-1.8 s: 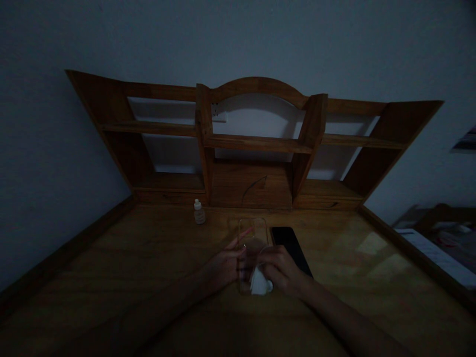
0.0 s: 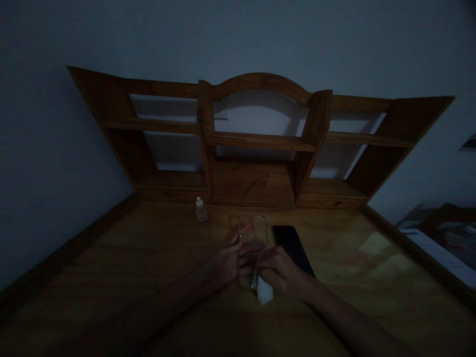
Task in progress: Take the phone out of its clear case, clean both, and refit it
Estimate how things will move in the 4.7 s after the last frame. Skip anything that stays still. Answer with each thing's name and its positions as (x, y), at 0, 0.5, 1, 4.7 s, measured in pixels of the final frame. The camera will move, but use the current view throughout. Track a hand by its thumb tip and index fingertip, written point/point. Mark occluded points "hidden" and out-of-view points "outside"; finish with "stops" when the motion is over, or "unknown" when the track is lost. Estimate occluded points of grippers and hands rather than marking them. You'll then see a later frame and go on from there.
white cleaning wipe: (263, 287) (266, 241) (264, 222) (245, 265)
left hand: (245, 238)/(247, 229) (244, 238)/(248, 231) (242, 239)/(255, 249) (239, 233)/(252, 238)
right hand: (257, 270)/(256, 288) (277, 237)/(266, 240) (274, 232)/(264, 218) (249, 303)/(238, 308)

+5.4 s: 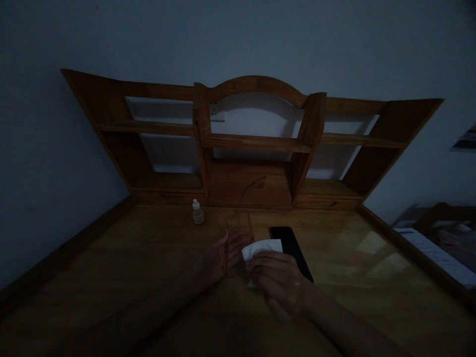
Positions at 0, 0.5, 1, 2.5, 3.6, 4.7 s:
clear phone case: (243, 258) (243, 264) hidden (240, 269) (241, 278) (242, 277)
white cleaning wipe: (260, 252) (274, 221) (259, 239) (259, 230) (251, 234) (249, 233)
right hand: (265, 292)/(250, 288) (287, 220)/(281, 215) (270, 230)/(263, 230) (270, 236)/(261, 230) (257, 250)/(244, 236) (262, 247)/(248, 231)

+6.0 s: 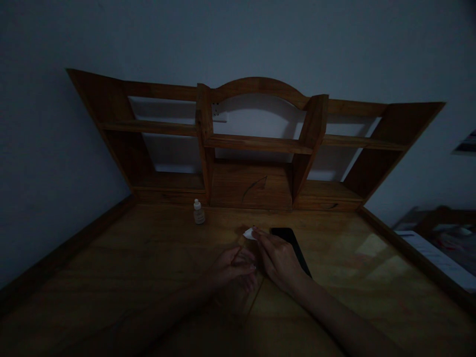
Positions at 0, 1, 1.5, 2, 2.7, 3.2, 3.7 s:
clear phone case: (242, 276) (243, 276) (243, 277) (239, 269) (240, 264) (245, 273) (243, 274)
white cleaning wipe: (250, 234) (253, 235) (258, 237) (260, 237) (259, 234) (253, 234) (250, 239)
left hand: (256, 267)/(254, 262) (257, 268)/(255, 263) (256, 268)/(254, 262) (252, 258)/(250, 253) (248, 254)/(248, 251) (253, 269)/(254, 250) (251, 269)/(253, 254)
right hand: (263, 248)/(250, 232) (263, 243)/(252, 231) (267, 234)/(257, 233) (269, 233)/(259, 233) (266, 237)/(259, 222) (266, 245)/(254, 226) (258, 253)/(244, 235)

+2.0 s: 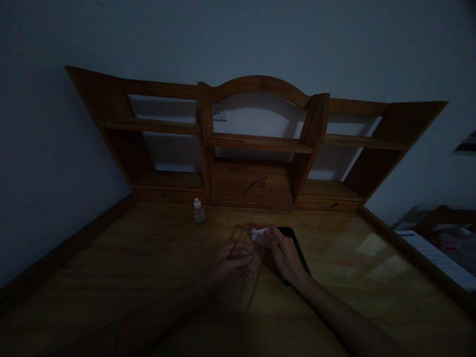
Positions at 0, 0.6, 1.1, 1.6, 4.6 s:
clear phone case: (239, 268) (240, 262) (245, 272) (243, 272) (241, 244)
white cleaning wipe: (260, 236) (259, 233) (253, 233) (250, 239) (291, 221)
left hand: (252, 257)/(250, 252) (248, 253)/(248, 250) (253, 268)/(254, 249) (251, 268)/(253, 253) unknown
right hand: (269, 232)/(260, 232) (266, 237)/(259, 221) (266, 244)/(254, 225) (258, 252)/(244, 234) (300, 212)/(293, 215)

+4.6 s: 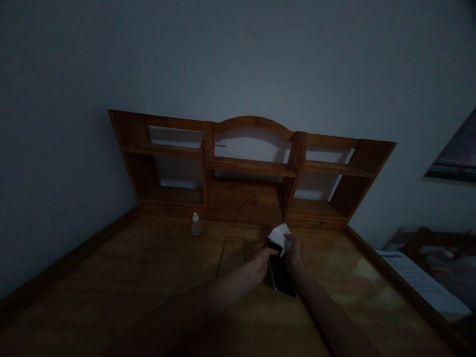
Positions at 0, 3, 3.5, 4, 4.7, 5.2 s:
white cleaning wipe: (279, 237) (245, 262) (248, 263) (257, 258) (264, 242) (267, 231)
black smartphone: (281, 268) (251, 251) stops
right hand: (287, 229)/(281, 232) (250, 279)/(233, 275) (252, 273)/(243, 284) (262, 265)/(253, 272) (269, 251)/(257, 251) (269, 246)/(259, 235)

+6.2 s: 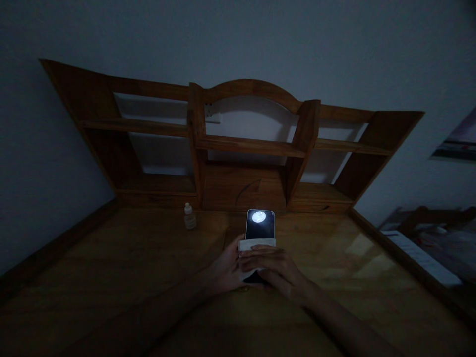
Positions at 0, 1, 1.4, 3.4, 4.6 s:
white cleaning wipe: (256, 254) (268, 256) (273, 237) (259, 249) (257, 246)
left hand: (252, 236)/(256, 250) (251, 235)/(266, 246) (250, 236)/(267, 244) (250, 235)/(263, 247) (251, 237)/(259, 250)
right hand: (259, 271)/(243, 271) (275, 257)/(263, 268) (281, 240)/(267, 242) (252, 269)/(241, 260) (259, 261)/(246, 255)

